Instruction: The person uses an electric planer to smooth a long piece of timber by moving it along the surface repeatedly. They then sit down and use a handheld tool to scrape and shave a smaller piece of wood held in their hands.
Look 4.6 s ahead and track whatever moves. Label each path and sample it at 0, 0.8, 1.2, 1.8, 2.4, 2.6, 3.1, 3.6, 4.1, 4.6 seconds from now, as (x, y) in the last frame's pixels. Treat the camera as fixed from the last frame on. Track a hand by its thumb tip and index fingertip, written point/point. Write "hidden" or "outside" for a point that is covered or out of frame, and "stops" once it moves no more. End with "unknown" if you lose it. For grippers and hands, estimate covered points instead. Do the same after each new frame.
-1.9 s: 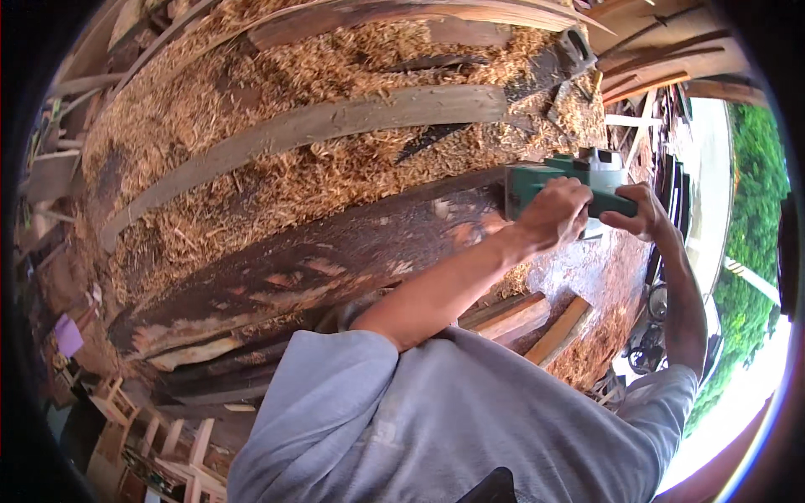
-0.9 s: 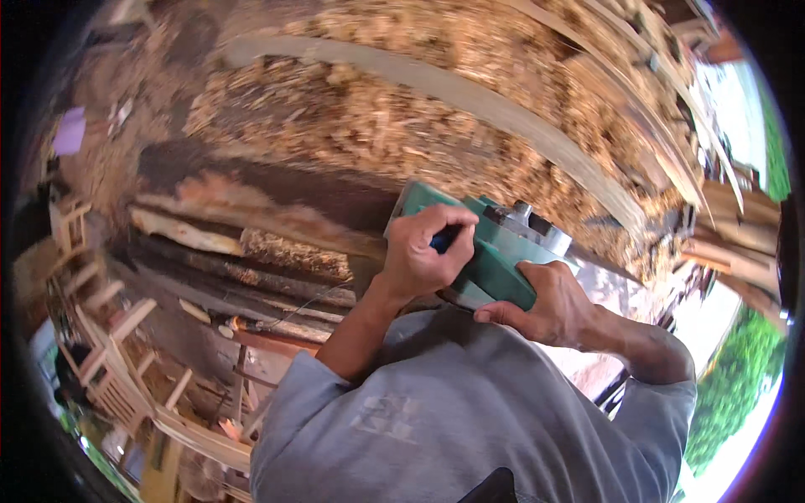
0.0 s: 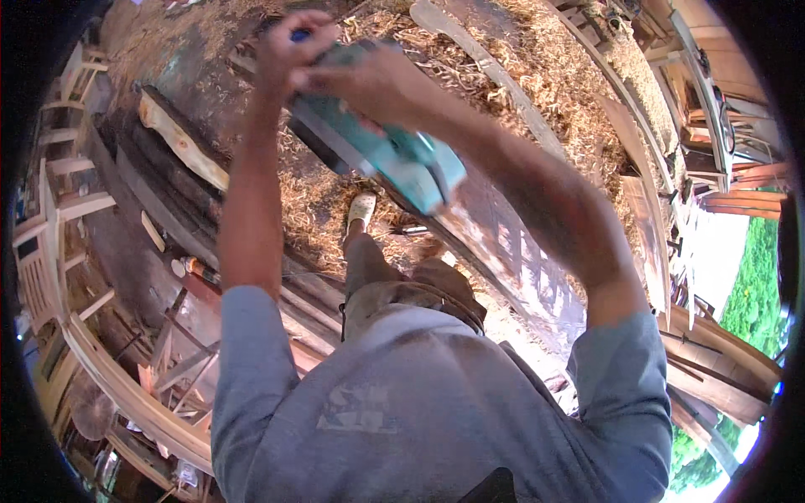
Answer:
green electric planer: (375, 132) (548, 308) (433, 193) (267, 86) (565, 339) (574, 362) (579, 339) (584, 320) (601, 332) hidden
reddish wooden block with power socket: hidden (413, 231) (413, 231) (413, 231) (413, 231) (413, 231) (413, 231) (413, 231) (413, 231) (412, 214)
left hand: (331, 34)/(327, 22) (556, 295)/(566, 286) (414, 124)/(418, 100) (227, 28)/(229, 23) (562, 330)/(571, 325) (579, 366)/(586, 360) (523, 344)/(523, 323) (390, 338)/(382, 332) (416, 262)/(414, 252) (428, 225)/(423, 210)
right hand: (308, 93)/(309, 96) (554, 349)/(564, 343) (422, 200)/(445, 204) (200, 65)/(224, 58) (560, 373)/(562, 362) (574, 391)/(579, 386) (596, 367)/(596, 364) (615, 343)/(630, 328) (593, 335)/(606, 317) (549, 326)/(559, 315)

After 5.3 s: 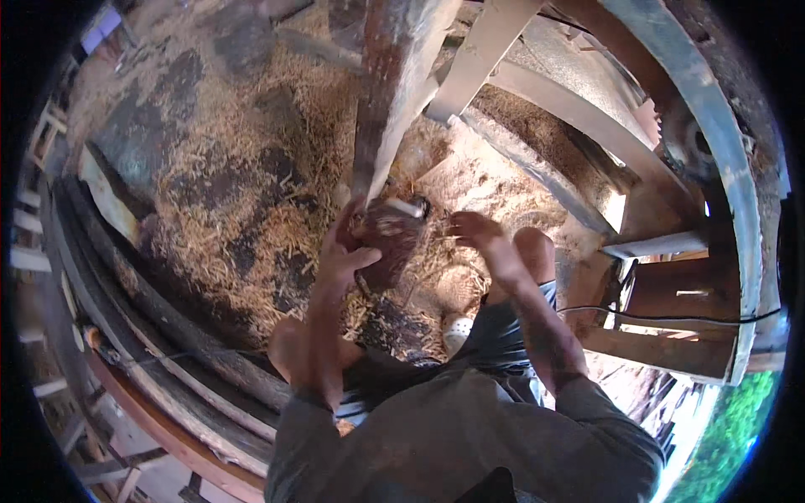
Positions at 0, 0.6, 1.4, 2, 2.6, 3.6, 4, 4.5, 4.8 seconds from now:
reddish wooden block with power socket: (387, 241) (355, 245) (388, 265) (417, 262) (406, 244) (392, 227) (395, 233) (362, 228) (370, 225)
black rubber tie strap: hidden (392, 238) (390, 230) (416, 231) (447, 223) (400, 273) (402, 247) (364, 277) (371, 278)
left hand: (377, 254)/(358, 197) (346, 248)/(336, 212) (344, 229)/(346, 209) (412, 286)/(390, 219) (403, 263)/(378, 212) (408, 243)/(375, 209) (395, 253)/(363, 222) (382, 239)/(346, 210) (381, 238)/(354, 209)
right hand: (465, 227)/(452, 217) (392, 254)/(390, 245) (434, 231)/(432, 241) (442, 223)/(441, 210) (464, 224)/(465, 194) (393, 294)/(405, 284) (436, 222)/(425, 233) (429, 255)/(426, 239) (398, 294)/(403, 271)

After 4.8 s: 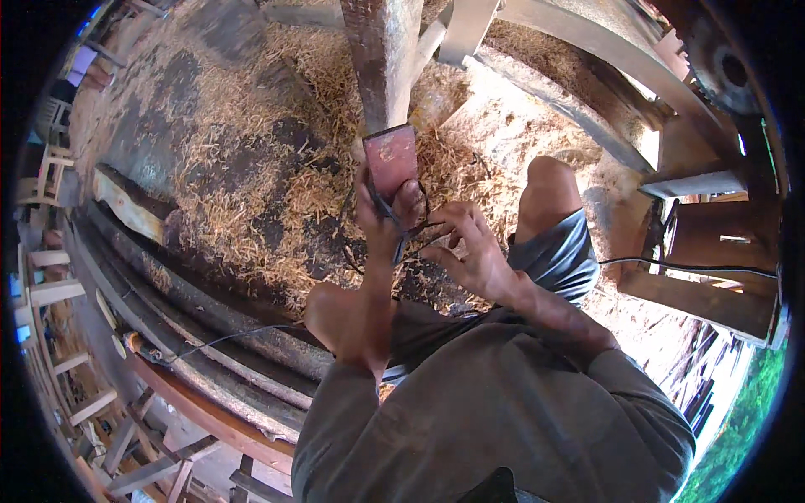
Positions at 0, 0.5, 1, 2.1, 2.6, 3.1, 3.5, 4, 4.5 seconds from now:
reddish wooden block with power socket: (392, 174) (432, 178) (445, 177) (449, 203) (437, 228) (429, 235) (408, 244) (421, 250) (433, 229)
black rubber tie strap: (401, 230) (417, 224) (435, 192) (421, 230) (426, 234) (431, 233) (405, 238) (425, 237) (420, 217)
left hand: (407, 185)/(373, 160) (433, 193)/(408, 161) (428, 203)/(423, 176) (389, 181)/(398, 189) (391, 196)/(399, 200) (375, 178)/(380, 180) (358, 182)/(366, 191) (350, 174)/(361, 181) (402, 209)/(407, 214)
right hand: (432, 244)/(433, 218) (431, 230)/(431, 211) (442, 201)/(438, 198) (436, 239)/(443, 235) (436, 251)/(443, 249) (443, 266)/(453, 271) (437, 261)/(442, 272) (456, 270)/(464, 283) (400, 189)/(410, 206)

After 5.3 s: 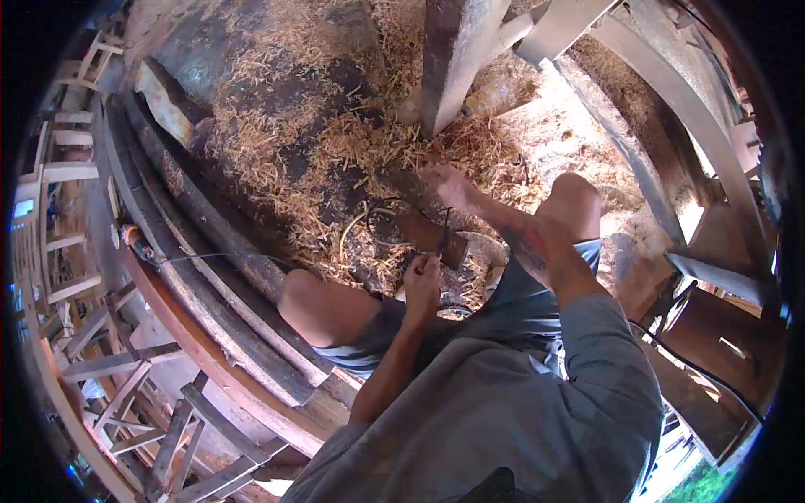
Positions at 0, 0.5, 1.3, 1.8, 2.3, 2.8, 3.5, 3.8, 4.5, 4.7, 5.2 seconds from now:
reddish wooden block with power socket: (431, 238) (396, 226) (236, 283) (303, 280) (432, 279) (437, 278) (431, 303) (431, 323) (412, 267) (398, 265) (404, 272)
black rubber tie strap: (445, 233) (380, 206) (279, 275) (339, 266) (420, 284) (458, 292) (448, 320) (449, 340) (430, 265) (411, 262) (394, 266)
left hand: (434, 258)/(438, 259) (350, 230)/(347, 222) (197, 263)/(203, 222) (263, 252)/(243, 214) (393, 304)/(393, 279) (437, 325)/(434, 307) (414, 353)/(413, 336) (407, 389)/(409, 378) (413, 270)/(423, 262) (411, 277)/(413, 261) (395, 277)/(396, 268)
right hand: (421, 171)/(427, 185) (406, 124)/(421, 148) (305, 325)/(275, 274) (358, 291)/(377, 280) (461, 261)/(451, 253) (487, 255)/(487, 245) (479, 296)/(499, 266) (486, 293)/(517, 264) (457, 270)/(442, 268) (428, 274)/(414, 270) (389, 262)/(382, 256)

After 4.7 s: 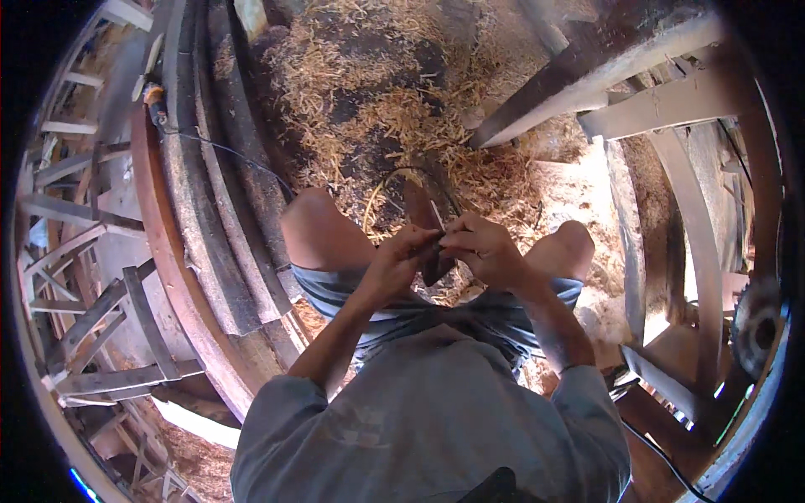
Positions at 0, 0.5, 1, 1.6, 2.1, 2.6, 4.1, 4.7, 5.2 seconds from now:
reddish wooden block with power socket: (428, 234) (425, 244) (423, 229) (426, 218) (434, 217) (442, 230) (458, 211) (453, 209) (454, 220)
black rubber tie strap: (440, 236) (419, 234) (415, 232) (428, 225) (432, 232) (443, 242) (463, 199) (467, 212) (469, 219)
left hand: (433, 250)/(439, 238) (415, 244)/(418, 237) (410, 234)/(407, 225) (422, 227)/(429, 222) (417, 246)/(418, 238) (430, 264)/(432, 254) (448, 187)/(447, 169) (461, 221)/(460, 215) (462, 234)/(461, 227)
right hand: (451, 255)/(442, 244) (418, 228)/(414, 220) (424, 236)/(421, 227) (439, 230)/(436, 218) (451, 230)/(448, 220) (467, 229)/(464, 219) (471, 207)/(473, 211) (470, 214)/(475, 215) (469, 226)/(471, 220)

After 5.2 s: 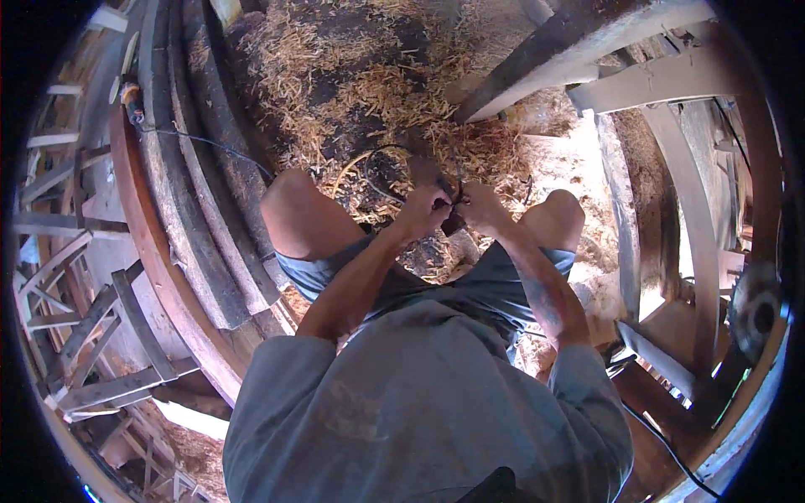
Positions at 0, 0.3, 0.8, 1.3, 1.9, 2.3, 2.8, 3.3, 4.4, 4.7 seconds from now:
reddish wooden block with power socket: (440, 199) (440, 203) (437, 203) (432, 202) (419, 221) (421, 225) (422, 203) (442, 197) (457, 205) (459, 236)
black rubber tie strap: (455, 197) (455, 199) (446, 204) (440, 212) (434, 229) (438, 221) (445, 209) (454, 193) (478, 204) (495, 241)
left hand: (449, 213)/(448, 206) (446, 212)/(447, 207) (449, 221)/(444, 208) (428, 204)/(425, 201) (434, 237)/(440, 226) (404, 205)/(406, 202) (414, 211)/(417, 206) (446, 198)/(443, 191) (455, 235)/(453, 233) (466, 270)/(463, 266)
right hand: (456, 204)/(458, 198) (457, 209)/(452, 197) (453, 216)/(449, 202) (456, 199)/(455, 194) (449, 235)/(446, 224) (424, 260)/(425, 251) (428, 220)/(432, 215) (468, 193)/(464, 189) (519, 124)/(521, 138) (553, 142)/(551, 142)

